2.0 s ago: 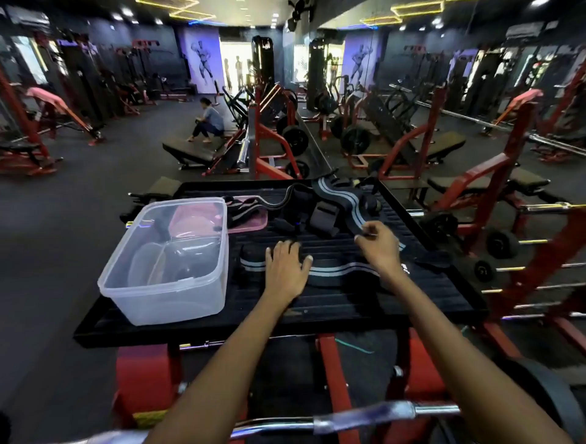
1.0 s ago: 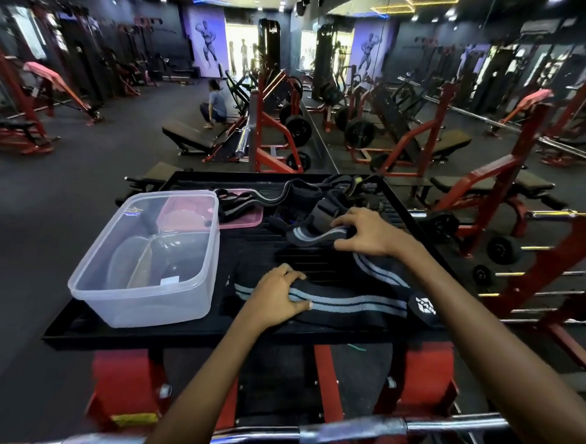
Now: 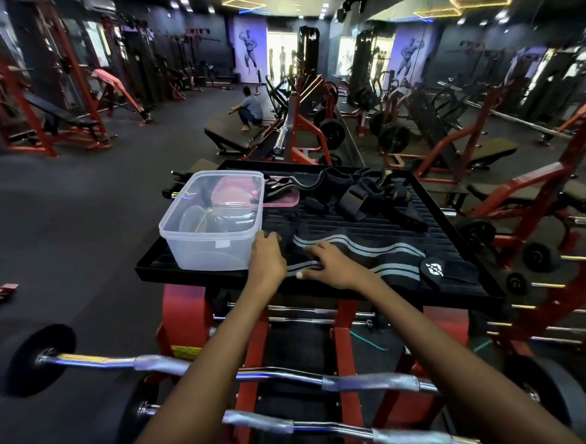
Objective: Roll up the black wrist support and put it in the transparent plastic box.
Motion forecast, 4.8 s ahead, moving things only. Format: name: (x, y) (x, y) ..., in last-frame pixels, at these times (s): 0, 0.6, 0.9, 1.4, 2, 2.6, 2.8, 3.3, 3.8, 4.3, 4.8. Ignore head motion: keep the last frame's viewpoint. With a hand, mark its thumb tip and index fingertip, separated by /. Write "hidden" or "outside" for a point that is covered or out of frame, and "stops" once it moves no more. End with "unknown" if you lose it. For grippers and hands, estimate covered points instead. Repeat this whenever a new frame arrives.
black wrap with grey stripes: (353, 273) (353, 272) (331, 261) (291, 229) (297, 238) (294, 242) (292, 240) (299, 233) (307, 239) (306, 233) (305, 228)
left hand: (272, 253)/(276, 237) (295, 247)/(298, 230) (280, 234)/(280, 213) (286, 190)/(292, 174) (307, 193)/(304, 191) (302, 199)/(300, 194) (302, 201)/(295, 185) (304, 196)/(306, 183) (312, 197)/(306, 188) (306, 195)/(302, 191) (303, 193)/(302, 193)
right hand: (296, 276)/(302, 252) (306, 246)/(300, 245) (314, 237)/(311, 224) (311, 176)/(316, 156) (313, 197)/(312, 193) (312, 202)/(311, 196) (312, 198)/(309, 196) (315, 192)/(314, 189) (318, 195)/(319, 192) (320, 194)/(320, 187) (317, 196)/(316, 185)

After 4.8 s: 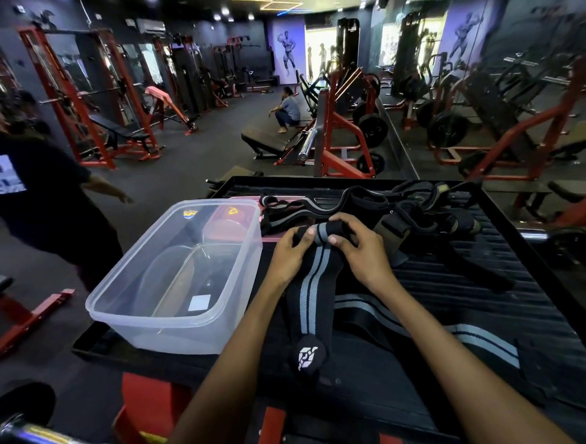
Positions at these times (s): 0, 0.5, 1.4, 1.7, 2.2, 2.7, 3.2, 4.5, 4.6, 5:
black wrap with grey stripes: (313, 282) (314, 277) (325, 271) (327, 262) (328, 251) (309, 234) (312, 241) (338, 244) (337, 246) (325, 264)
left hand: (311, 230)/(312, 228) (311, 237)/(311, 224) (309, 232)/(320, 234) (314, 230)/(319, 224) (315, 224)/(317, 222) (305, 225)/(297, 211) (307, 228)/(298, 215) (325, 241)/(329, 224) (326, 241)/(331, 226) (324, 271)/(320, 261)
right hand: (331, 236)/(330, 220) (332, 230)/(329, 219) (338, 236)/(336, 226) (335, 233)/(335, 222) (338, 236)/(332, 215) (324, 247)/(324, 228) (326, 265)/(334, 253) (352, 215)/(337, 233) (348, 222)/(338, 232) (332, 264)/(332, 244)

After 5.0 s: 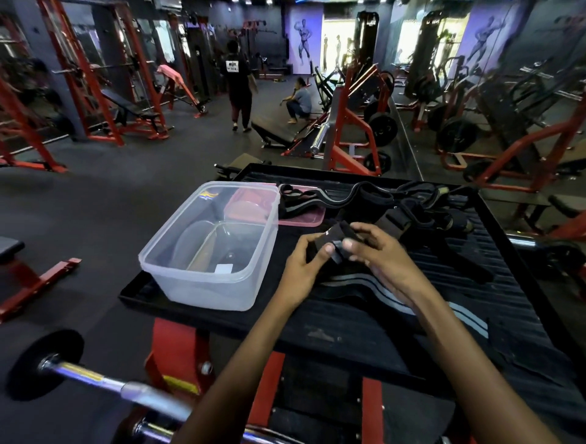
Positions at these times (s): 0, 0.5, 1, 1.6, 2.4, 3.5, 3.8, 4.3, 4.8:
black wrap with grey stripes: (336, 244) (289, 292) (278, 296) (272, 307) stops
black wrap with grey stripes: (398, 300) (398, 300) (398, 300) (397, 302) (395, 309) (386, 328) (382, 330) (381, 332) (378, 318)
left hand: (337, 248)/(332, 241) (282, 306)/(274, 274) (278, 321)/(246, 281) (323, 304)/(312, 273) (339, 262)/(338, 238) (355, 258)/(357, 246) (362, 257)/(357, 243) (363, 260)/(363, 246) (359, 257)/(359, 243)
right hand: (344, 243)/(344, 228) (294, 315)/(292, 278) (284, 319)/(280, 295) (336, 291)/(343, 261) (379, 284)/(387, 270) (379, 241)/(368, 246) (372, 247)/(368, 244) stops

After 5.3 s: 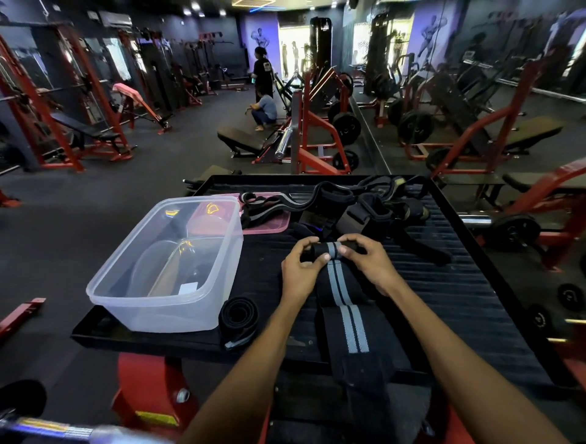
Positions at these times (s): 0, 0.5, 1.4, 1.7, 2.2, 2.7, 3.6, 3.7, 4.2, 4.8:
black wrap with grey stripes: (345, 304) (342, 288) (338, 278) (336, 276) (333, 269) (328, 259) (339, 245) (338, 249) (342, 250) (321, 284)
left hand: (326, 254)/(320, 243) (324, 252)/(320, 242) (323, 250)/(322, 239) (320, 253)/(320, 237) (315, 246)/(317, 241) (308, 247)/(310, 241) (327, 253)/(328, 232) (334, 254)/(329, 229) (337, 258)/(333, 246) (296, 309)/(294, 287)
right hand: (337, 249)/(336, 243) (336, 249)/(336, 242) (338, 248)/(337, 241) (338, 245)/(336, 238) (335, 250)/(332, 239) (337, 254)/(329, 237) (342, 240)/(343, 234) (342, 239)/(344, 229) (358, 233)/(350, 233) (305, 307)/(311, 275)

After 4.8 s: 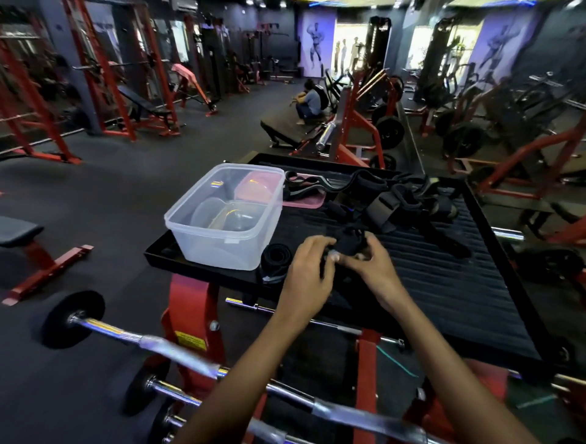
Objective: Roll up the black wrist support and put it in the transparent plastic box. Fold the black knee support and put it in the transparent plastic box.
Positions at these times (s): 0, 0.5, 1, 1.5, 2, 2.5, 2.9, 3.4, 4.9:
black wrap with grey stripes: (276, 262) (274, 263) (235, 191) (200, 210) (199, 218) (195, 223) stops
black wrap with grey stripes: (348, 245) (310, 261) (281, 193) (222, 206) (220, 219) (221, 223) stops
black padded cuff with velcro strap: (391, 208) (391, 208) (391, 208) (391, 208) (391, 208) (391, 208) (391, 208) (392, 209) (388, 262)
left hand: (325, 258)/(326, 241) (285, 279)/(270, 253) (249, 205)/(225, 163) (194, 224)/(208, 208) (205, 223)/(208, 220) (234, 182)/(237, 171) (334, 227)/(333, 222) (346, 251)/(343, 237) (330, 239)/(330, 230)
right hand: (331, 262)/(340, 239) (296, 283)/(306, 248) (259, 207)/(274, 170) (220, 221)/(226, 206) (221, 228)/(220, 226) (252, 187)/(259, 181) (360, 224)/(363, 221) (383, 213)/(400, 206) (355, 193)/(369, 179)

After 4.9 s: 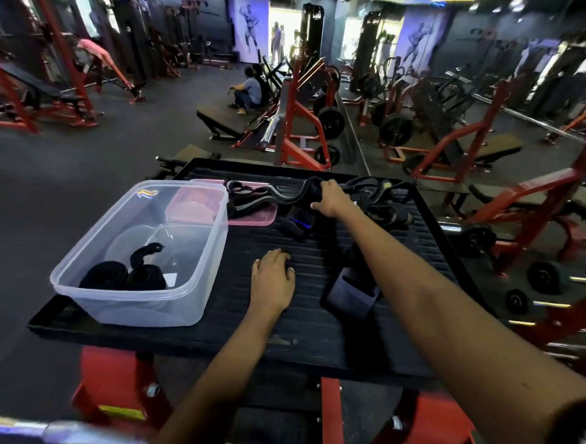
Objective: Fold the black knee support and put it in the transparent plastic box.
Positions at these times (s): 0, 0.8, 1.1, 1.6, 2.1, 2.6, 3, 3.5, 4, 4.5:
black padded cuff with velcro strap: (355, 286) (355, 286) (355, 286) (361, 270) (351, 267) (360, 279) (367, 297) (362, 279) (354, 276) (348, 275)
black padded cuff with buckle strap: (307, 209) (295, 253) (287, 274) (281, 284) stops
left hand: (288, 265)/(286, 253) (260, 271)/(252, 244) (270, 290)/(243, 261) (378, 314)/(346, 269) (338, 285)/(331, 267) (342, 301)/(351, 260) (379, 314)/(362, 276) (356, 296)/(349, 277) (351, 288)/(341, 274) (347, 286)/(338, 272)
right hand: (311, 207)/(324, 189) (309, 247)/(310, 239) (311, 246)/(310, 236) (393, 267)/(377, 269) (383, 294)/(378, 261) (394, 295)/(397, 267) (398, 297)/(391, 289) (398, 252)/(399, 235) (385, 248)/(393, 240) (371, 250)/(380, 245)

